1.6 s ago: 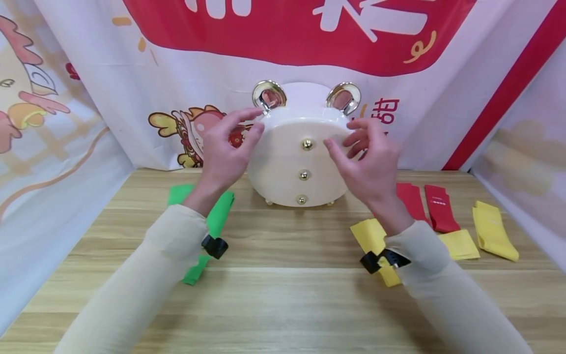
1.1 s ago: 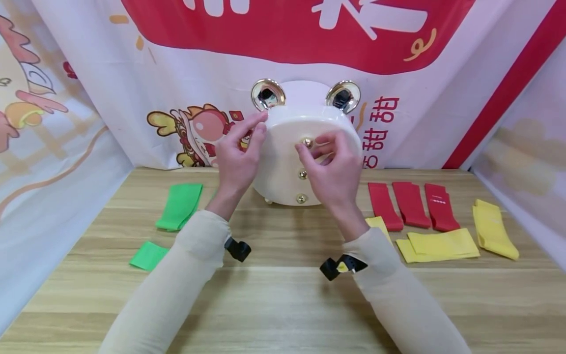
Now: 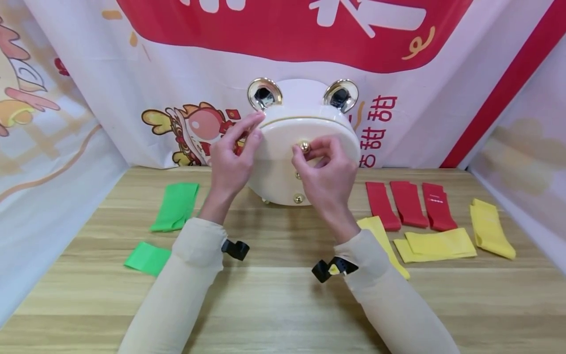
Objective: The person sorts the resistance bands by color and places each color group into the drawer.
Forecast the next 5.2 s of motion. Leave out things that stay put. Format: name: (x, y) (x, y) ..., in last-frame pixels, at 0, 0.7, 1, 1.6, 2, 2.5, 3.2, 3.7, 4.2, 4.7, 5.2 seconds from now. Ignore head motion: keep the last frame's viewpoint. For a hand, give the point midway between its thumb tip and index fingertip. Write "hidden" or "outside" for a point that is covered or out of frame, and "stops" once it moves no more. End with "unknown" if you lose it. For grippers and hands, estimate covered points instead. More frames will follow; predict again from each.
white top drawer with gold knob: (304, 142) (305, 145) (306, 147) (307, 151) (307, 154) (307, 158) stops
right hand: (299, 147) (301, 153) (302, 156) (303, 164) (304, 170) (304, 176) (302, 184) (307, 185) (392, 158) (390, 172) (383, 204)

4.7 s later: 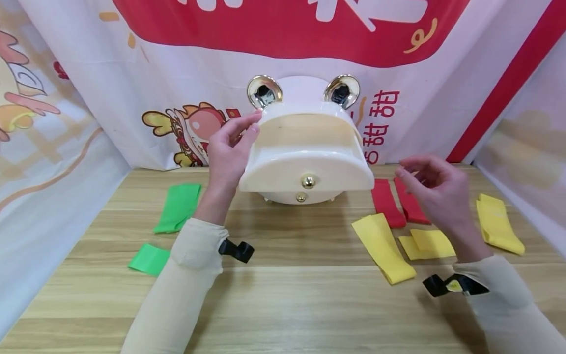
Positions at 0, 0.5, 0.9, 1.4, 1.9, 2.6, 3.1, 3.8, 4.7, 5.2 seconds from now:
red resistance band: (386, 204) (386, 204) (386, 204) (383, 202) (383, 198) (387, 190) (394, 187) (395, 189) (395, 154) (390, 118)
right hand: (393, 168) (387, 201) (387, 218) (387, 221) (391, 200) (397, 180) (408, 168) (412, 158) (418, 105) (420, 60)

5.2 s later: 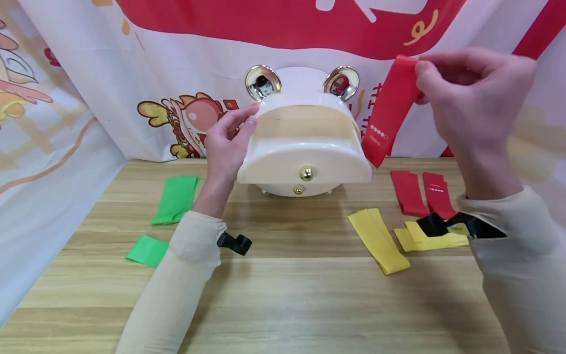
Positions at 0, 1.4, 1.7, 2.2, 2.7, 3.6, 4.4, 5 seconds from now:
red resistance band: (390, 110) (348, 112) (335, 117) (312, 128) (291, 136) hidden (336, 142) (336, 142)
right hand: (420, 52) (370, 73) (349, 85) (318, 108) (297, 123) (305, 115) (409, 142) (420, 177)

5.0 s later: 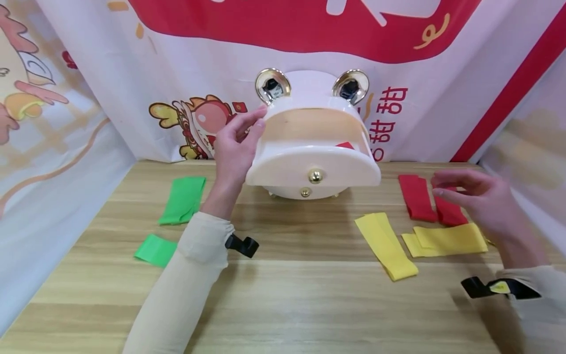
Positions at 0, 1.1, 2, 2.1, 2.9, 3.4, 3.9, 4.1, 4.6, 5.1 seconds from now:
red resistance band: (417, 198) (417, 198) (414, 194) (414, 194) (414, 192) (411, 193) (412, 186) (409, 182) (411, 155) (412, 117)
right hand: (429, 182) (414, 208) (417, 208) (417, 204) (426, 183) (427, 174) (433, 165) (433, 154) (436, 114) (439, 59)

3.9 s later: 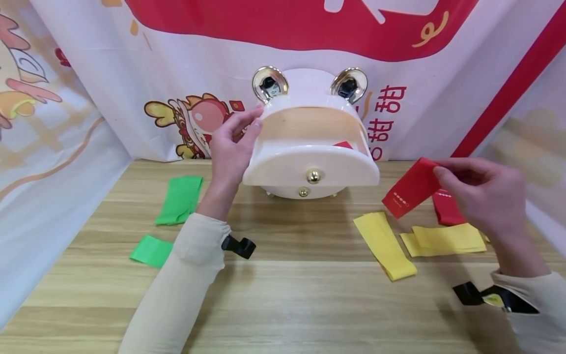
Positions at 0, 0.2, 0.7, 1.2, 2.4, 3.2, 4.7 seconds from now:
red resistance band: (412, 188) (409, 184) (410, 155) (408, 116) (375, 103) (344, 116) (340, 142)
right hand: (432, 164) (432, 154) (435, 113) (439, 57) (400, 45) (355, 80) (305, 129)

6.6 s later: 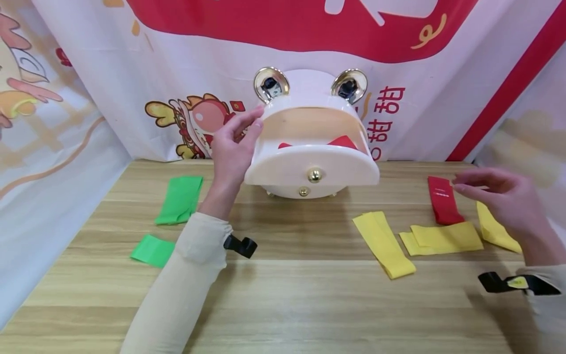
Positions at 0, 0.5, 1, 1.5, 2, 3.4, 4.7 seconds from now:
red resistance band: (444, 201) (444, 201) (444, 201) (444, 201) (442, 197) (446, 190) (425, 194)
right hand: (451, 180) (447, 196) (443, 204) (441, 214) (443, 210) (462, 168) (439, 165)

